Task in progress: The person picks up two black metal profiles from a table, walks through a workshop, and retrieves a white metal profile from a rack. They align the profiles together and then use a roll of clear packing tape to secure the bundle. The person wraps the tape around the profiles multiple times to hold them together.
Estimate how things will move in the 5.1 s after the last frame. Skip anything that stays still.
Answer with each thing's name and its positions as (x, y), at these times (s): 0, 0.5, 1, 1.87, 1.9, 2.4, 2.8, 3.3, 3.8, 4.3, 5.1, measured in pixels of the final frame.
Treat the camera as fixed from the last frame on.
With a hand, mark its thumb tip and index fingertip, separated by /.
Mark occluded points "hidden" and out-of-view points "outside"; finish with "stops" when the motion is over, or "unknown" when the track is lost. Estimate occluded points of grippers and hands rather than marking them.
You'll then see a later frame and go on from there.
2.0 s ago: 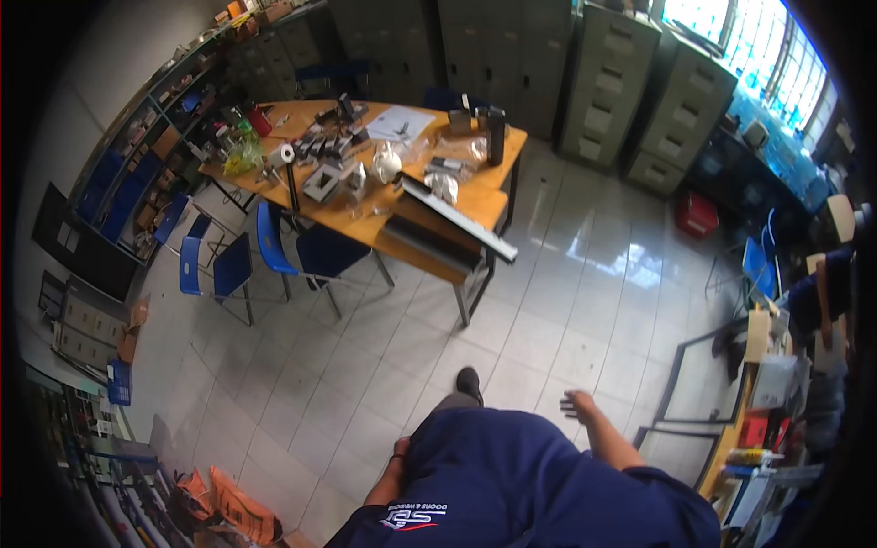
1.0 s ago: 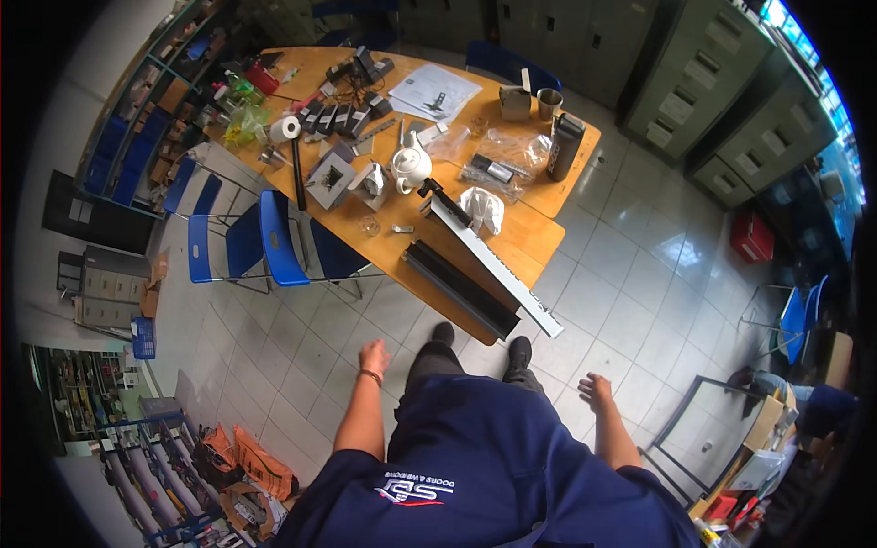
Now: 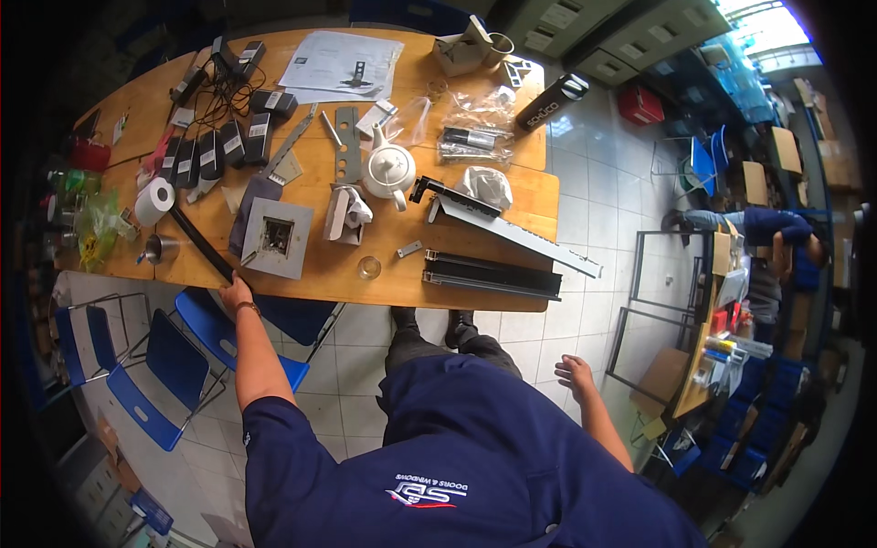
narrow black metal profile: (203, 244) (221, 270) (257, 279) (593, 423) (592, 424) (576, 427) (570, 425) (603, 427) (590, 440) (581, 440) (610, 490)
left hand: (233, 269)/(226, 286) (258, 295)/(255, 300) (314, 330)/(307, 332) (548, 417)/(556, 405) (549, 418)/(558, 406) (559, 401)/(569, 399) (557, 395)/(567, 393) (539, 370)/(563, 352) (464, 276)/(479, 242) (463, 276)/(483, 243) (588, 478)/(596, 466)
right hand: (564, 358)/(562, 356) (543, 356)/(541, 354) (537, 360)/(535, 354) (598, 440)/(602, 425) (598, 441)/(602, 427) (590, 438)/(604, 427) (585, 430)/(600, 418) (586, 425)/(592, 418) (572, 436)/(576, 429) (565, 437)/(569, 430) (608, 484)/(604, 483)

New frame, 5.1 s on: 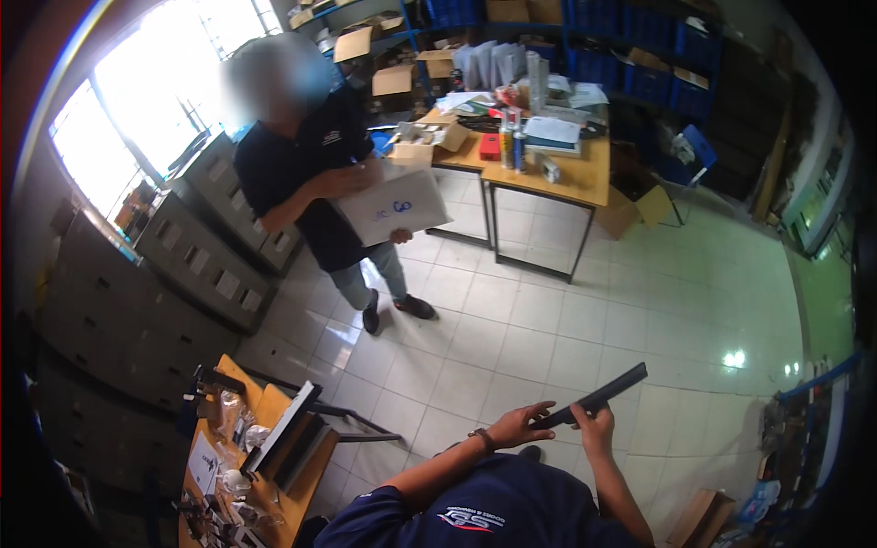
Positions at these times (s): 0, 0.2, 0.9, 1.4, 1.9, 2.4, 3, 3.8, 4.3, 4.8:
narrow black metal profile: (589, 401) (610, 381) (644, 308) (705, 269) (751, 281) (772, 273) (793, 247) (822, 271) (832, 260) (845, 274)
left hand: (551, 433)/(553, 408) (583, 411)/(585, 395) (627, 329)/(634, 319) (698, 272)/(695, 258) (755, 279)/(758, 272) (768, 268)/(772, 266) (783, 234)/(784, 239) (810, 263)/(807, 266) (826, 253)/(823, 259) (842, 263)/(839, 269)
right hand: (574, 405)/(580, 403) (592, 385)/(604, 375) (647, 291)/(657, 276) (698, 269)/(704, 264) (746, 291)/(751, 280) (765, 283)/(770, 267) (789, 245)/(792, 242) (832, 269)/(827, 272) (839, 260)/(837, 267) (848, 276)/(845, 278)

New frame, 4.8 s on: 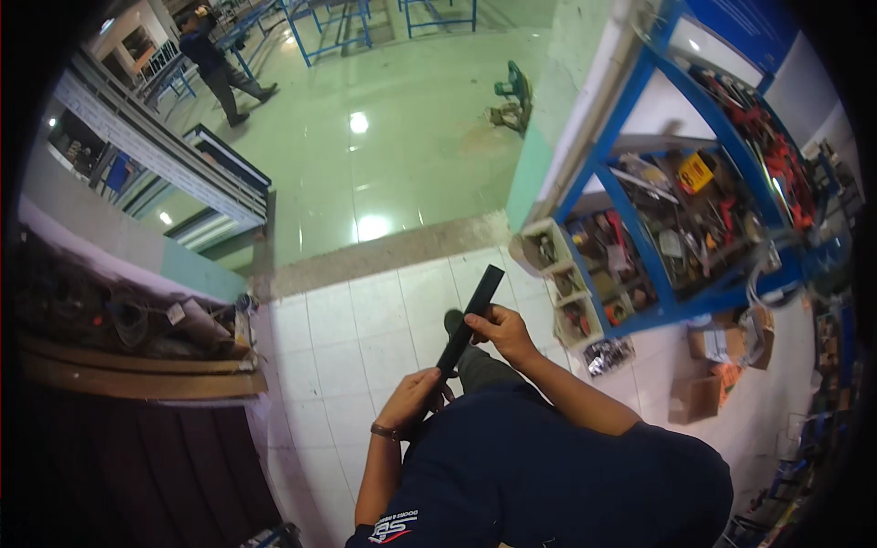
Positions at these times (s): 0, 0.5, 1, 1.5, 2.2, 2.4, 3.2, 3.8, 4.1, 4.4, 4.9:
narrow black metal profile: (463, 333) (382, 149) (380, 62) (424, 21) outside outside outside outside (547, 3) outside outside
left hand: (439, 370)/(455, 378) (372, 199)/(380, 206) (344, 95)/(343, 102) (387, 42)/(387, 39) (429, 10)/(427, 10) (444, 4)/(444, 5) outside outside outside outside outside
right hand: (468, 315)/(475, 327) (377, 127)/(381, 138) (391, 42)/(393, 48) (428, 4)/(428, 0) outside outside outside (533, 8)/(532, 9) (542, 3)/(543, 4) outside outside

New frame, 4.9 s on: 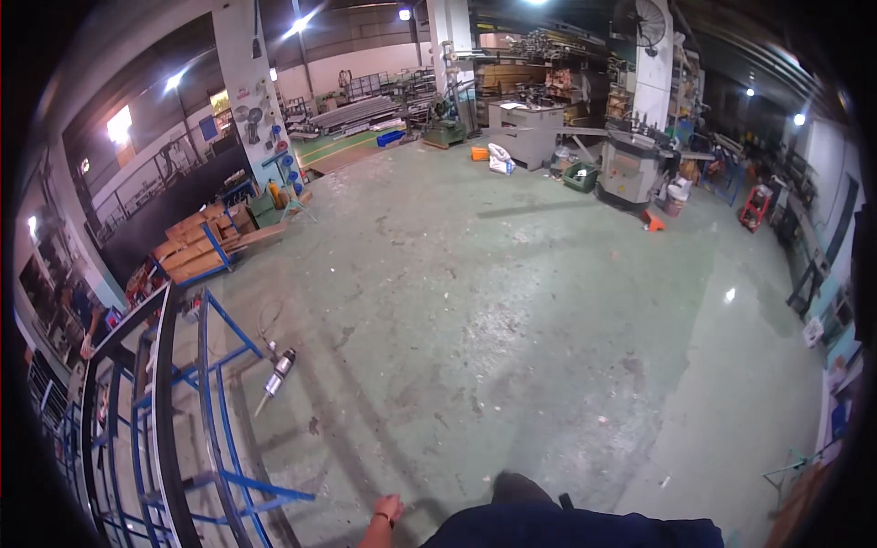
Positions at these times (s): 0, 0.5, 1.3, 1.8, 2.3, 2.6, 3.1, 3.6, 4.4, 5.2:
narrow black metal profile: (566, 503) (538, 336) (461, 211) (436, 174) (415, 172) (413, 163) (392, 137) (387, 145) (364, 126) (362, 124)
left hand: (398, 494)/(399, 496) (409, 391)/(411, 400) (354, 228)/(356, 232) (380, 217)/(381, 224) (354, 184)/(355, 187) (356, 169)/(357, 172) (360, 165)/(362, 168) (340, 146)/(341, 147) (339, 143)/(340, 144) (336, 135)/(336, 136)
right hand: (562, 522)/(571, 522) (522, 331)/(527, 333) (455, 250)/(458, 254) (427, 174)/(430, 174) (412, 174)/(414, 175) (412, 165)/(413, 166) (387, 137)/(389, 137) (383, 145)/(386, 147) (360, 126)/(362, 126) (361, 124)/(362, 124)

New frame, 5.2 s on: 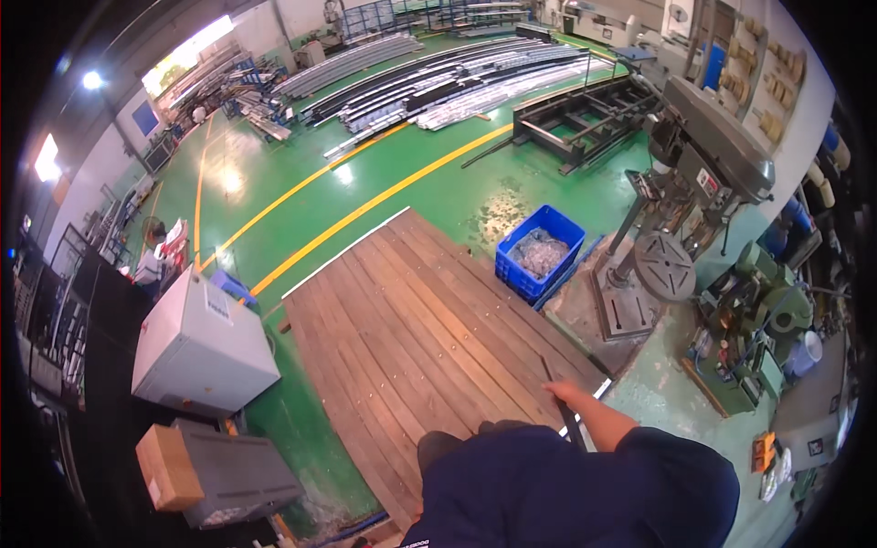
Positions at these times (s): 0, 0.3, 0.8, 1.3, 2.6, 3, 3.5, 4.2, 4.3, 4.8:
narrow black metal profile: (565, 408) (528, 322) (501, 337) (491, 277) (493, 162) (504, 127) (493, 103) (498, 100) (506, 97) (525, 83)
left hand: (426, 477)/(429, 484) (408, 402)/(409, 409) (335, 247)/(337, 253) (396, 216)/(393, 224) (431, 136)/(430, 140) (416, 127)/(418, 131) (434, 117)/(433, 119) (460, 86)/(459, 89) (467, 91)/(466, 94) (486, 79)/(485, 83)
right hand: (549, 388)/(556, 393) (505, 299)/(513, 303) (490, 331)/(493, 342) (499, 260)/(497, 266) (492, 159)/(492, 163) (499, 122)/(500, 126) (490, 100)/(491, 102) (493, 98)/(494, 102) (501, 95)/(502, 99) (523, 81)/(526, 83)

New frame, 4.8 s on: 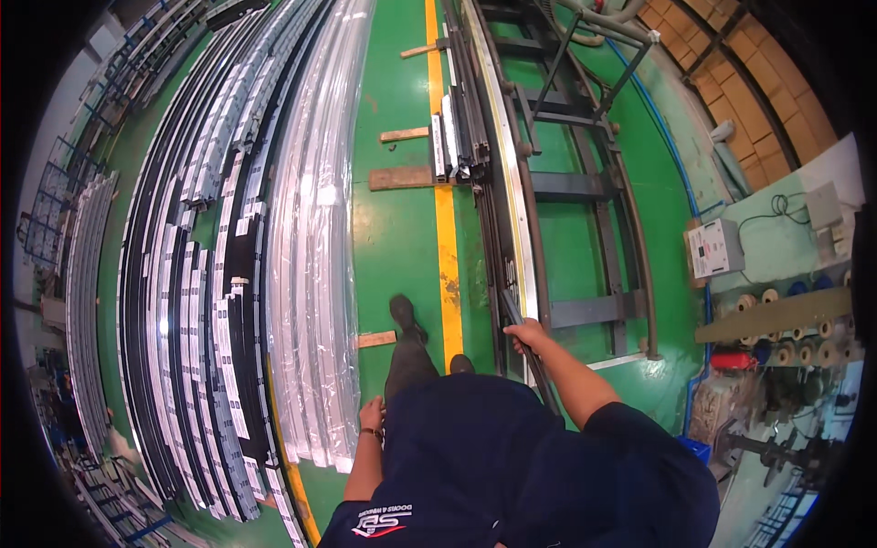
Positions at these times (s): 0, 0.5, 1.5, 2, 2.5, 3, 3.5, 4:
narrow black metal profile: (528, 349) (507, 275) (505, 131) hidden hidden hidden (342, 170) (346, 175)
wide black metal profile: (459, 137) (459, 137) (459, 137) (459, 137) (458, 136) (457, 112) (434, 92) (430, 93)
left hand: (380, 395)/(383, 400) (342, 288)/(342, 299) (373, 107)/(368, 118) (443, 80)/(439, 88) (459, 97)/(450, 106) (453, 80)/(451, 87) (429, 59)/(428, 64) (434, 57)/(432, 62)
right hand: (503, 334)/(514, 334) (486, 271)/(494, 277) (499, 120)/(503, 127) (387, 200)/(386, 208) (375, 165)/(373, 172) (348, 153)/(347, 161) (333, 156)/(326, 170) (338, 165)/(341, 176)

